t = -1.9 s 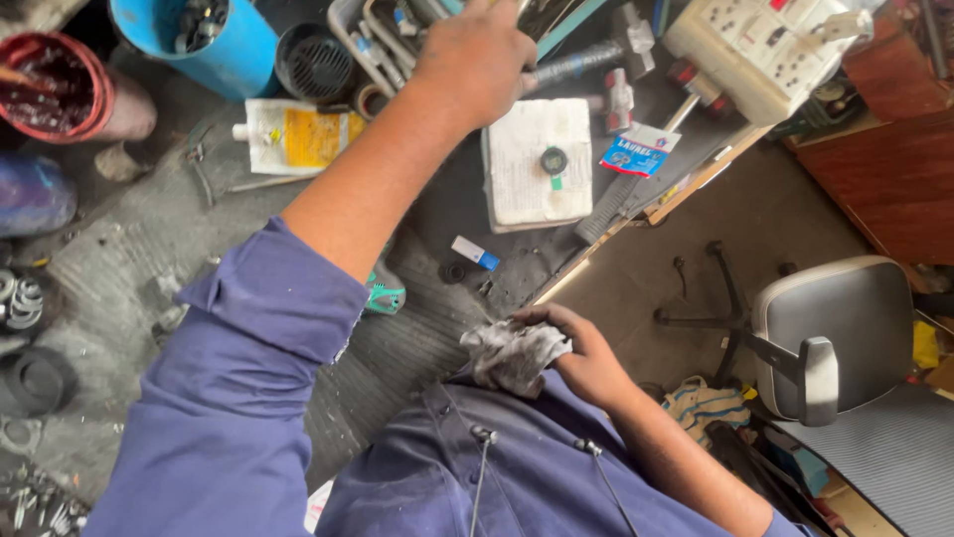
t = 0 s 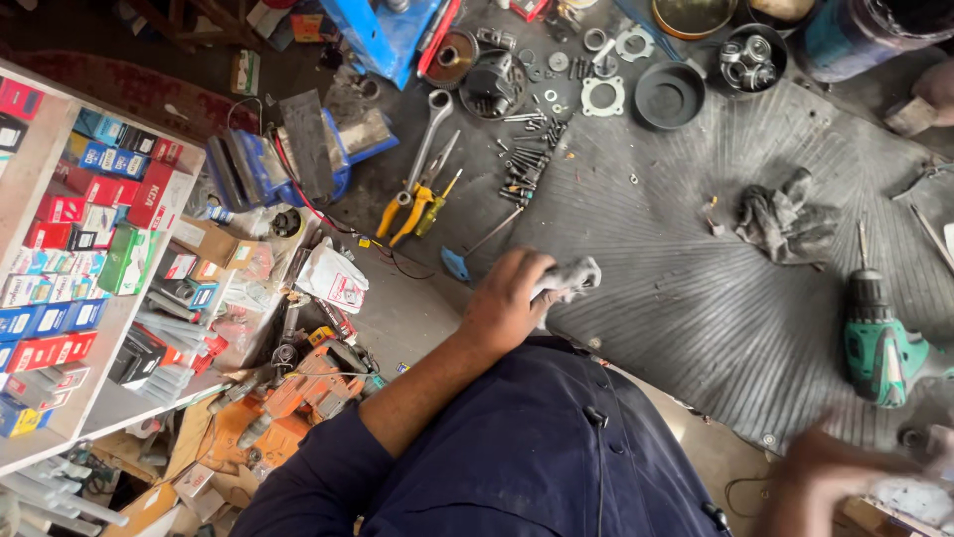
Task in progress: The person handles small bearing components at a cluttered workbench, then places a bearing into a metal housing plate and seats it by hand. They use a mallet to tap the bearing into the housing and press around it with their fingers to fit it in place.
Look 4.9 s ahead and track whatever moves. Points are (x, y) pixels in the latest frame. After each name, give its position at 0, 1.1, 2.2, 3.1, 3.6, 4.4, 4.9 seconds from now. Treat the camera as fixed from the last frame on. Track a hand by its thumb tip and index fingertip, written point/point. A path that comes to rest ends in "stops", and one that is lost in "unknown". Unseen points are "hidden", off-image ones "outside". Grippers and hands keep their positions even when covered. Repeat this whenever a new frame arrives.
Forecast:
light grey crumpled rag: (566, 279) (627, 295) (653, 378) (720, 362) stops
yellow-handled pliers: (416, 194) (426, 184) (612, 394) outside hidden hidden hidden
yellow screwdriver: (437, 206) (437, 206) (437, 206) (437, 206) (437, 206) (478, 222) (502, 246)
blue T-handle hex key: (474, 249) (474, 249) (474, 249) (474, 249) (474, 249) (474, 249) (502, 240)
left hand: (559, 293)/(550, 267) (421, 219)/(409, 181) (603, 418)/(601, 398) (812, 415)/(837, 383) (602, 357)/(600, 324) (468, 238)/(461, 213) (489, 252)/(473, 241)
right hand: (787, 387)/(874, 396) (673, 297)/(654, 273) (636, 432)/(680, 389) outside unknown

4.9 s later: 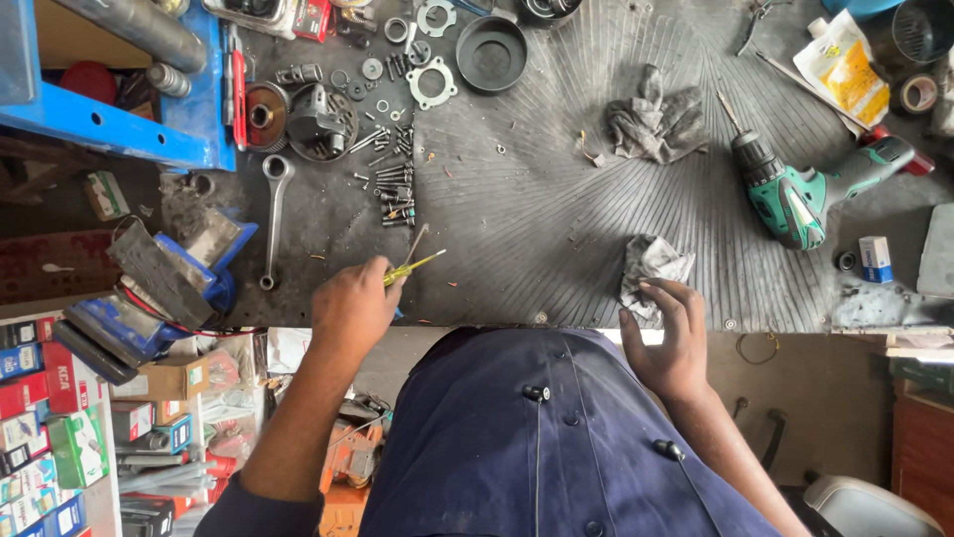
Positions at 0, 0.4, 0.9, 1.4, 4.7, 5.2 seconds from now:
light grey crumpled rag: (654, 274) (652, 267) (642, 269) (635, 271) (632, 122) (632, 122)
yellow screwdriver: (408, 268) (405, 237) (384, 248) (354, 266) stops
blue T-handle hex key: (407, 261) (411, 247) (407, 252) (384, 265) stops
left hand: (402, 278)/(381, 276) (405, 251)/(383, 250) (412, 276)/(391, 255) (531, 296)/(522, 256) (632, 194)/(720, 156) (619, 201)/(712, 160)
right hand: (627, 313)/(647, 287) (640, 300)/(659, 275) (632, 294)/(643, 254) (641, 289)/(655, 249) unknown

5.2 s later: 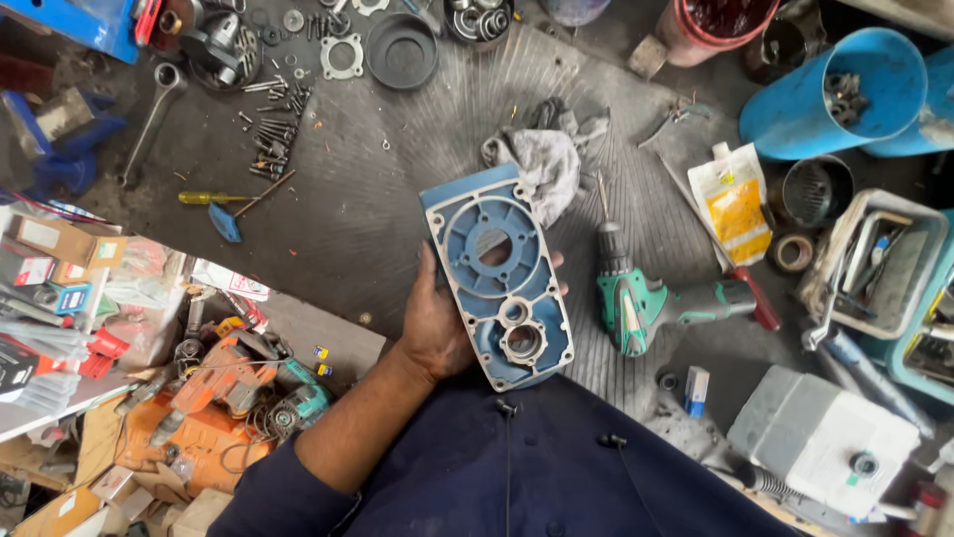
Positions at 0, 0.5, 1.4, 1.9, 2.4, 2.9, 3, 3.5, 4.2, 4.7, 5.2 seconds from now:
blue and silver metal housing plate: (498, 277) (441, 269) (367, 239) (370, 240) (372, 242) (375, 244) (376, 243) (376, 243) (376, 249) (379, 237) (387, 233)
steel ball bearing: hidden hidden hidden hidden hidden hidden hidden outside (398, 259) stops
left hand: (421, 232)/(532, 231) (415, 321)/(455, 224) (336, 276)/(351, 185) (338, 277)/(359, 190) (342, 273)/(365, 193) (341, 273)/(365, 193) (341, 273)/(365, 192) (340, 275)/(364, 191) (362, 282)/(375, 203) (391, 267)/(399, 237) (392, 267)/(397, 233)

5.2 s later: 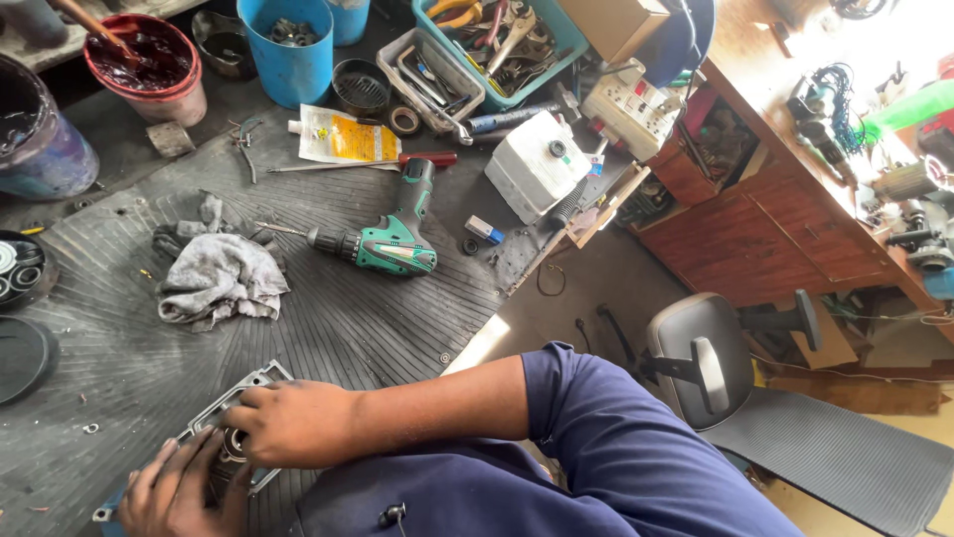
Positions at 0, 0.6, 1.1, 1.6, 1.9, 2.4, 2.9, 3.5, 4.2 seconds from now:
blue and silver metal housing plate: (201, 447) (211, 451) (218, 449) (217, 454) (217, 457) (215, 458) (211, 457) (204, 462) (211, 467)
left hand: (250, 458)/(213, 439) (235, 460)/(195, 428) (242, 442)/(175, 423) (247, 449)/(172, 420) (251, 448)/(174, 416) (246, 440)/(188, 410) (230, 431)/(193, 416) (215, 436)/(184, 410) (261, 501)/(232, 438)
right hand: (274, 468)/(278, 454) (271, 417)/(222, 388) (268, 427)/(244, 368) (269, 440)/(240, 370) (268, 442)/(235, 374) (259, 440)/(232, 380) (271, 413)/(243, 383) (265, 429)/(215, 387) (288, 535)/(253, 451)

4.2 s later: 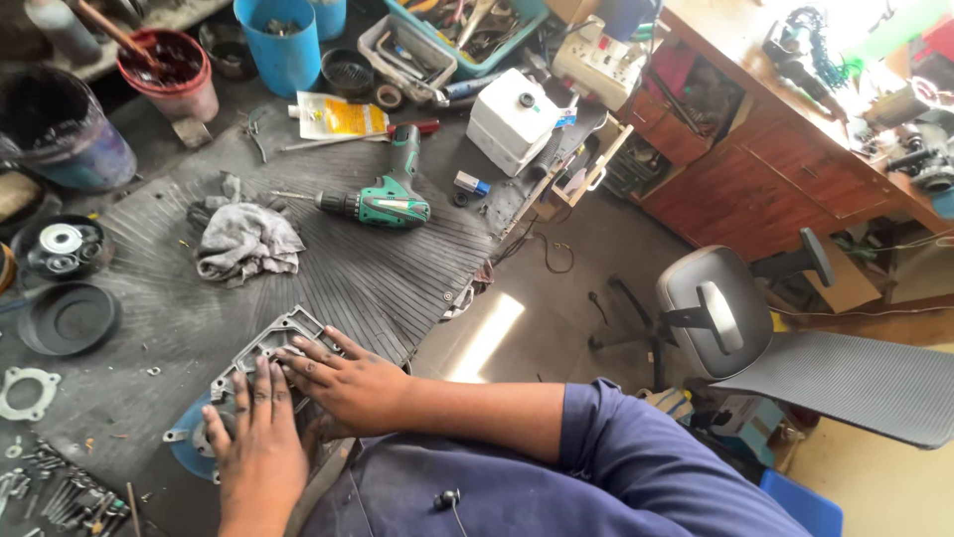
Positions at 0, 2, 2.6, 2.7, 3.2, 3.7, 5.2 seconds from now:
blue and silver metal housing plate: (256, 391) (245, 397) (254, 389) (254, 385) (262, 382) (262, 382) (230, 399)
red-faced mallet with steel shaft: hidden hidden hidden hidden hidden (564, 93) (342, 381)
left hand: (302, 424)/(271, 370) (313, 420)/(254, 371) (313, 401)/(272, 367) (308, 386)/(272, 361) (302, 375)/(267, 356) (302, 378)/(268, 363) (303, 422)/(185, 346)
right hand: (326, 442)/(289, 373) (430, 285)/(444, 227) (407, 283)/(402, 261) (428, 247)/(426, 225) (553, 54)/(561, 56) (530, 118)/(539, 134) (360, 431)/(372, 410)

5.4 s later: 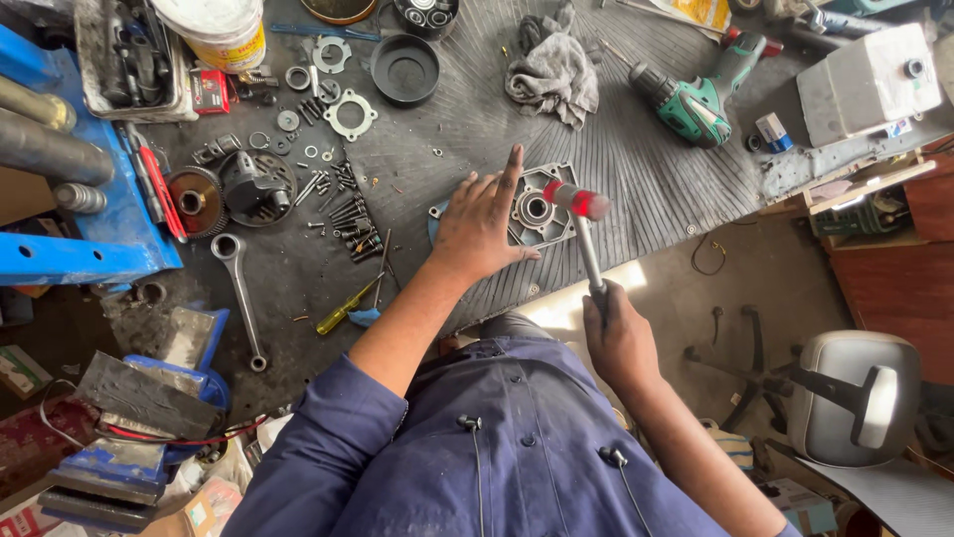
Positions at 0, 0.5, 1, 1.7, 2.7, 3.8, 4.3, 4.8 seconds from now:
red-faced mallet with steel shaft: (589, 255) (567, 258) (575, 256) (617, 266) (631, 227) (640, 217) (713, 288) (572, 256)
right hand: (583, 301)/(595, 286) (580, 308)/(592, 297) (582, 306)/(593, 292) (593, 301)/(605, 288) (611, 295)/(624, 283) (620, 296)/(633, 296) (619, 296)/(627, 297) (589, 300)/(605, 292)

